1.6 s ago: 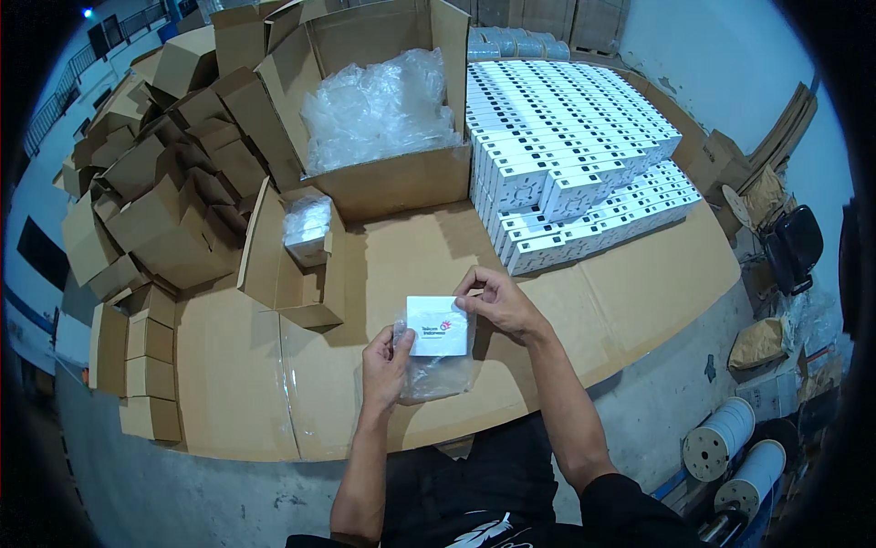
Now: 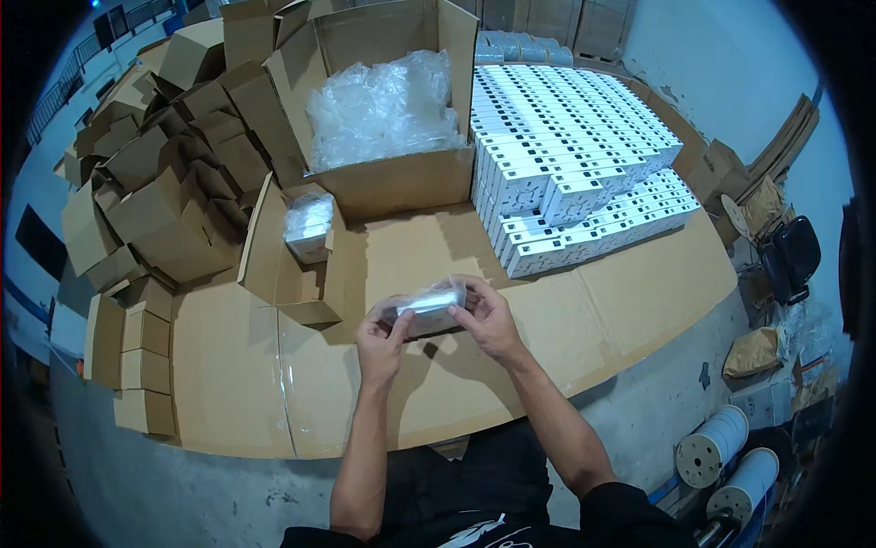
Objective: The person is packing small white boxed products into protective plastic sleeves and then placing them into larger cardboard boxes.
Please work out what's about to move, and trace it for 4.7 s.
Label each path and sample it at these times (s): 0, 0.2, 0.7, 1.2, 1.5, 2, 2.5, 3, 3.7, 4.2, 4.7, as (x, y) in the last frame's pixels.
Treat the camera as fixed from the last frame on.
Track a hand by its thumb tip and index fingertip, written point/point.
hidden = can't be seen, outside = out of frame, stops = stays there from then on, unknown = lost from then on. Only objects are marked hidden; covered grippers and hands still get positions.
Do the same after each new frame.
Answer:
small white product box: (430, 310) (428, 317) (430, 317) (433, 319) (431, 317) (431, 312) (429, 284) (311, 220) (306, 232) (307, 246) (310, 247)
clear plastic sleeve: (427, 307) (426, 317) (428, 313) (433, 317) (431, 319) (431, 314) (427, 284) (309, 219) (304, 232) (307, 246) (310, 246)
left hand: (408, 311)/(406, 298) (407, 316)/(405, 310) (403, 306)/(391, 305) (406, 307)/(410, 298) (423, 322)/(421, 309) (423, 318)/(419, 308) (420, 371)/(403, 337) (423, 374)/(411, 347) stops
right hand: (458, 296)/(454, 284) (452, 310)/(446, 305) (456, 300)/(455, 293) (456, 315)/(444, 301) (453, 314)/(445, 298) (450, 311)/(440, 292) (455, 286)/(454, 273) (346, 228)/(342, 214) (330, 235)/(329, 222) (323, 242)/(311, 236) (332, 256)/(328, 236)

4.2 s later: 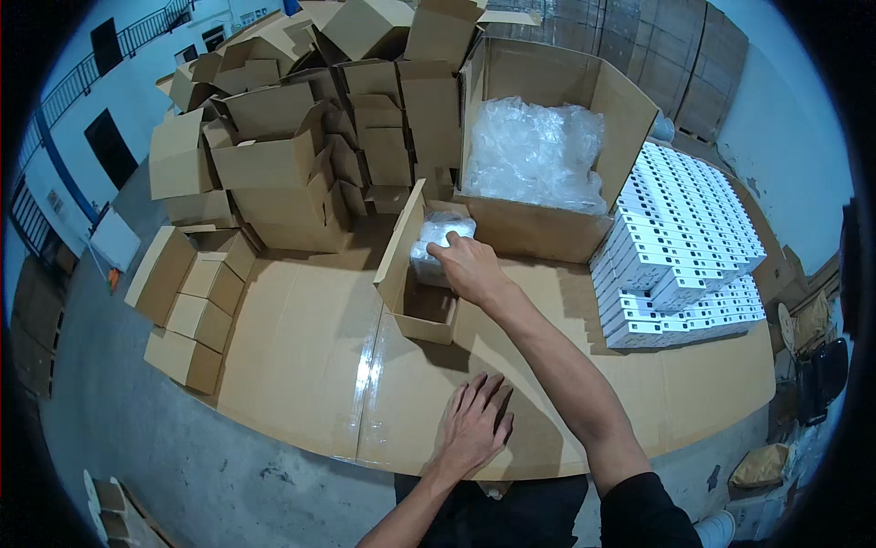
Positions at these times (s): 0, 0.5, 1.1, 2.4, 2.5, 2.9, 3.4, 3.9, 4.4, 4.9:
small white product box: (680, 292) (680, 292) (680, 292) (663, 310) (641, 315) (536, 345) (526, 332) (529, 338) (541, 337) (541, 337)
left hand: (510, 416)/(507, 387) (507, 415)/(506, 388) (489, 412)/(494, 387) (501, 395)/(501, 372) (513, 383)/(511, 360) (497, 330)/(511, 327) (504, 340)/(499, 311) (505, 350)/(504, 326) (523, 312)/(519, 288) (569, 131)/(564, 119)
right hand: (448, 262)/(436, 252) (454, 280)/(455, 259) (688, 300)/(706, 272) (669, 327)/(673, 302) (650, 334)/(652, 308) (554, 355)/(551, 334) (545, 347)/(556, 337) (546, 353)/(555, 339) (547, 367)/(557, 341) (545, 366)/(554, 345)

